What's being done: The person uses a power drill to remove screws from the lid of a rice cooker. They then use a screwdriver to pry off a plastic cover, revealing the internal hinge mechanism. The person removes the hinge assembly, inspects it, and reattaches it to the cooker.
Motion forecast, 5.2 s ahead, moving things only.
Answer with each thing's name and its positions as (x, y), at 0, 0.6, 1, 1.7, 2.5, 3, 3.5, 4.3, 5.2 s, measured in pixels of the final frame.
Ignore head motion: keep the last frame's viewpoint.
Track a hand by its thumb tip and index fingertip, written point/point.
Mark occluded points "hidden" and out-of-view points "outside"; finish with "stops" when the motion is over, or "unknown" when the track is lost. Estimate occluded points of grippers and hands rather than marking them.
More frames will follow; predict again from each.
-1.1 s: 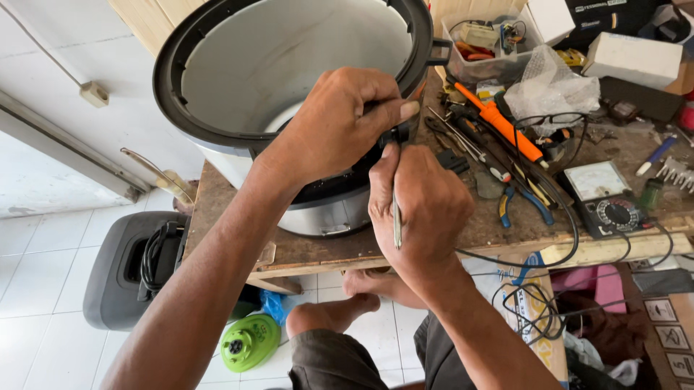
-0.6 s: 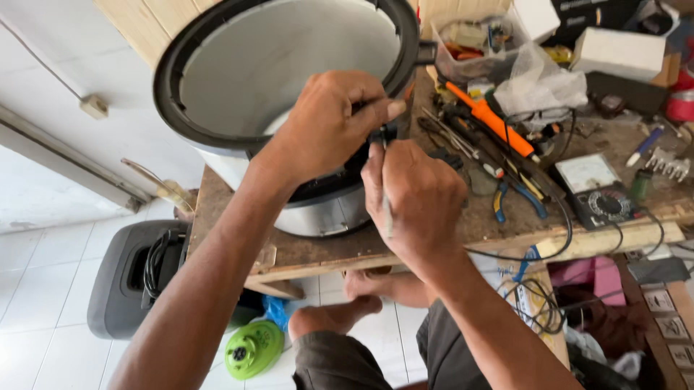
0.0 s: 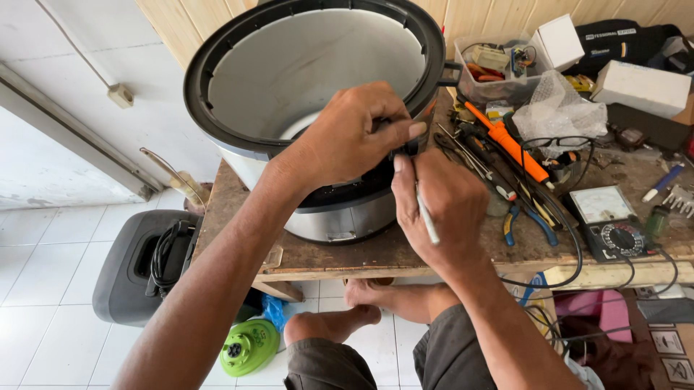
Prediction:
slim silver metal prying tool: (423, 206) (403, 204) (414, 203) (447, 201) (380, 211) (441, 151) (439, 147) (454, 228) (421, 188)
left hand: (421, 123)/(393, 140) (416, 121)/(411, 140) (416, 127)/(416, 137) (417, 127)/(422, 135) (422, 136)/(424, 137) (400, 159)/(376, 145) (387, 155)/(363, 155) (409, 133)/(389, 153) (401, 136)/(400, 147)
right hand: (406, 158)/(420, 187) (394, 162)/(405, 190) (397, 169)/(409, 197) (420, 163)/(430, 190) (383, 174)/(398, 200) (416, 143)/(404, 118) (396, 152)/(400, 150) (435, 227)/(438, 208) (415, 173)/(414, 177)

